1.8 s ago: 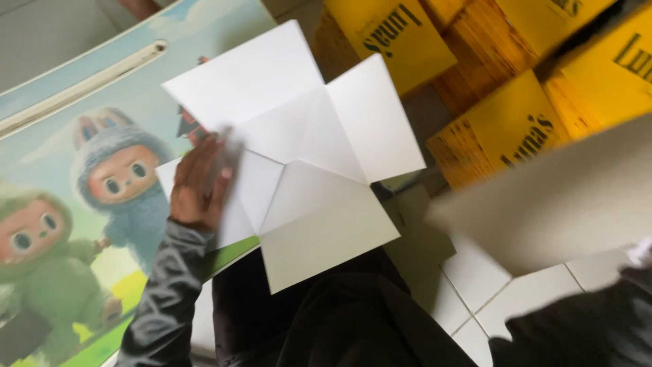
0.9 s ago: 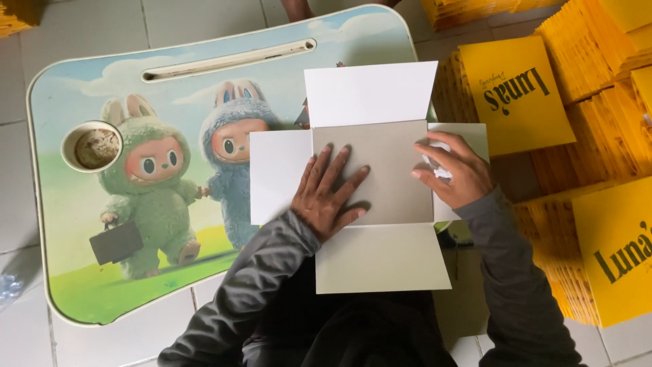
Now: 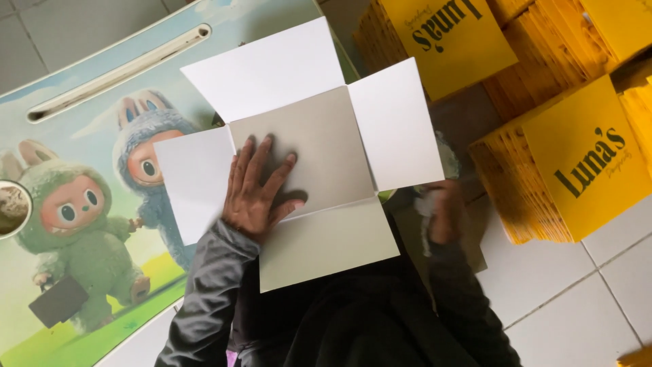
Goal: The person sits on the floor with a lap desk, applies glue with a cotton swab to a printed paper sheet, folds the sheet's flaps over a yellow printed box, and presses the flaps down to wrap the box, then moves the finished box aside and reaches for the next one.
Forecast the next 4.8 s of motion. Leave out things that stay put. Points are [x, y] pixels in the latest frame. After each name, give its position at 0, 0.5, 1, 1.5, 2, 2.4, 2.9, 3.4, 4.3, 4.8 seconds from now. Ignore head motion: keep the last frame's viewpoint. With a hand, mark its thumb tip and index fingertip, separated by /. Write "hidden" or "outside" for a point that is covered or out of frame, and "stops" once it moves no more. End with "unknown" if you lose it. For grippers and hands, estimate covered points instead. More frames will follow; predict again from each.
cotton swab: hidden hidden [434, 207] [447, 197] [444, 165] [439, 174] [433, 186] [439, 191] [436, 179] [442, 173]
left hand: [306, 201]/[293, 156] [336, 188]/[327, 143] [344, 188]/[329, 144] [340, 189]/[339, 147] [344, 176]/[356, 142] [341, 172]/[363, 141] [341, 171]/[366, 143] stops
right hand: [430, 196]/[419, 189] [425, 198]/[431, 189] [427, 209]/[436, 200] [452, 206]/[450, 201] [442, 167]/[441, 164] [429, 179]/[427, 168] [434, 186]/[432, 181] [463, 200]/[462, 193] [445, 189]/[437, 184] [456, 183]/[447, 176]

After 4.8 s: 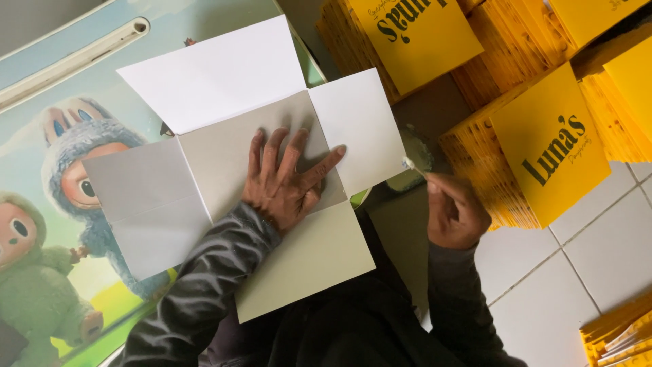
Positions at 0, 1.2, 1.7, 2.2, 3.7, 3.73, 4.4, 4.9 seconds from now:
cotton swab: [420, 172] [392, 107] [362, 77] [375, 80] [429, 145] [423, 148] [420, 93] [339, 75]
right hand: [435, 182]/[426, 176] [399, 102]/[395, 99] [369, 68]/[366, 57] [385, 73]/[382, 65] [422, 148]/[422, 148] [424, 148]/[424, 148] [446, 86]/[448, 87] [351, 62]/[356, 60]

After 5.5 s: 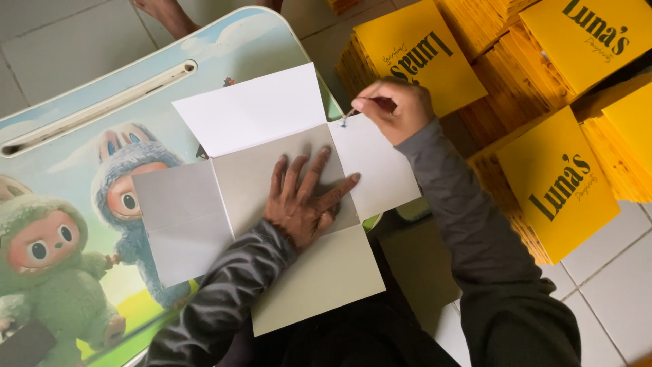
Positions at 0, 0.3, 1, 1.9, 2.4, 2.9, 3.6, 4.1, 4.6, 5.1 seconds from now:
grey cardboard insert: [285, 190] [284, 192] [256, 209] [247, 193] [245, 194] [240, 195] [251, 186] [251, 190] [250, 180] [254, 189]
cotton swab: [352, 112] [408, 110] [370, 186] [419, 194] [414, 196] [414, 209] [227, 160] [157, 167] [211, 156] [134, 169]
left hand: [329, 201]/[356, 176] [328, 202]/[355, 177] [277, 193]/[269, 156] [317, 212]/[312, 169] [315, 216]/[313, 171] [316, 218]/[308, 174] [309, 229]/[301, 190] [305, 227]/[298, 195] [305, 227]/[303, 188] [308, 223]/[300, 189]
right hand: [362, 102]/[364, 98] [428, 98]/[432, 99] [373, 163]/[370, 178] [423, 194]/[424, 190] [419, 192]/[417, 193] [419, 205]/[420, 204] [240, 146]/[242, 137] [159, 155]/[160, 148] [214, 147]/[210, 143] [133, 161]/[133, 158]

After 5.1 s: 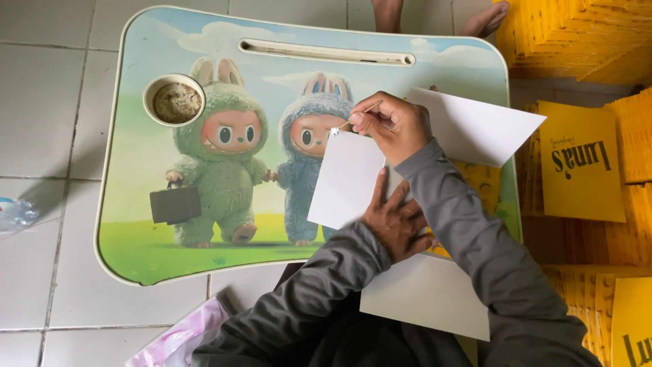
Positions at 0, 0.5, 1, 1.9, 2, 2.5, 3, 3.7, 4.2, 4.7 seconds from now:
grey cardboard insert: [394, 186] hidden hidden [407, 167] [409, 168] [407, 169] [404, 171] [401, 190] [408, 201] hidden
cotton swab: [350, 121] [340, 126] [339, 133] [319, 201] [321, 195] [356, 219] [346, 221] [459, 176] [469, 197] [474, 199]
left hand: [430, 239]/[435, 207] [429, 238]/[432, 204] [434, 238]/[435, 202] [430, 209]/[423, 179] [439, 219]/[435, 186] [437, 217]/[437, 200] [432, 227]/[431, 218] [437, 234]/[441, 210] [282, 144]/[294, 126] [426, 203]/[432, 188]
right hand: [355, 115]/[355, 113] [343, 121]/[341, 117] [344, 135]/[341, 128] [323, 195]/[318, 197] [326, 191]/[321, 193] [358, 214]/[353, 219] [356, 219]/[343, 226] [488, 184]/[486, 176] [498, 196]/[494, 198] [505, 199]/[494, 198]

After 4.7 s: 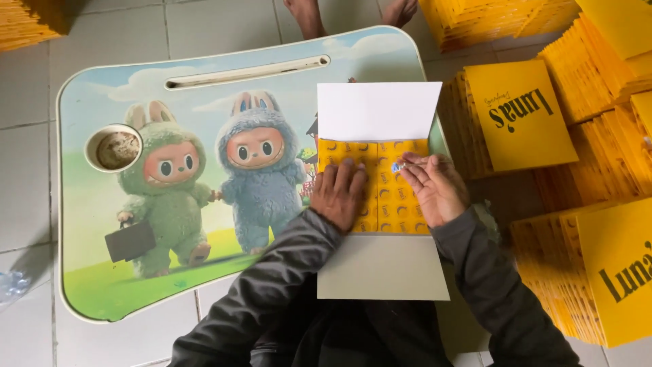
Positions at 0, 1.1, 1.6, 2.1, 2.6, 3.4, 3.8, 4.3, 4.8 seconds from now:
yellow paper box with white-lined flaps: [375, 188] [380, 194] [379, 190] [373, 200] [375, 207] stops
cotton swab: [410, 166] [480, 231] [479, 226] [504, 190] [446, 140] [440, 108] [443, 145] [415, 94] [422, 101]
left hand: [364, 182]/[365, 166] [387, 208]/[389, 178] [385, 205]/[389, 175] [389, 199]/[385, 179] [394, 205]/[385, 159] [394, 205]/[382, 159] [395, 206]/[378, 155] stops
right hand: [436, 159]/[427, 161] [478, 233]/[480, 229] [490, 228]/[489, 227] [532, 195]/[527, 191] [465, 134]/[462, 132] [460, 104]/[454, 101] [458, 137]/[455, 132] [428, 90]/[424, 87] [431, 100]/[424, 95]

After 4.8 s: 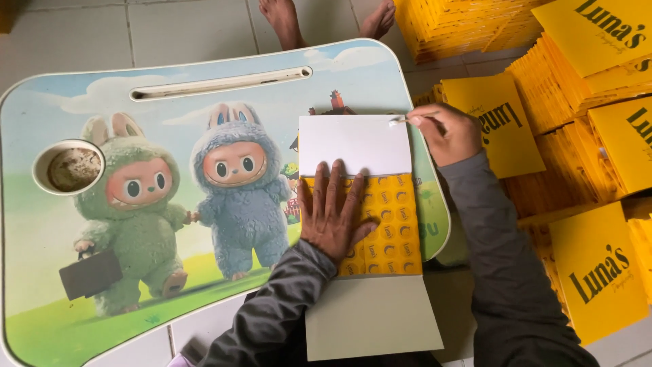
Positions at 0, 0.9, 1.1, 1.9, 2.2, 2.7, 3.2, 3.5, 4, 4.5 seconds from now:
yellow paper box with white-lined flaps: [361, 226] [358, 226] [358, 226] [357, 225] [358, 227] [359, 226] [358, 222] [360, 218] [362, 202] [360, 177]
cotton swab: [404, 119] [383, 116] [325, 115] [305, 141] [303, 128] [306, 138] [388, 86] [393, 162] [443, 151] [475, 236]
left hand: [380, 224]/[360, 173] [378, 222]/[360, 172] [377, 222]/[360, 172] [374, 221]/[358, 173] [377, 223]/[360, 174] [374, 223]/[365, 186] [369, 225]/[358, 200] [384, 254]/[378, 248] [381, 220]/[383, 185] [391, 216]/[381, 172]
right hand: [413, 118]/[406, 113] [394, 111]/[388, 107] [330, 110]/[324, 108] [311, 136]/[301, 136] [311, 127]/[301, 126] [315, 136]/[305, 133] [426, 78]/[401, 72] [427, 162]/[402, 153] [482, 168]/[467, 156] [481, 240]/[479, 235]

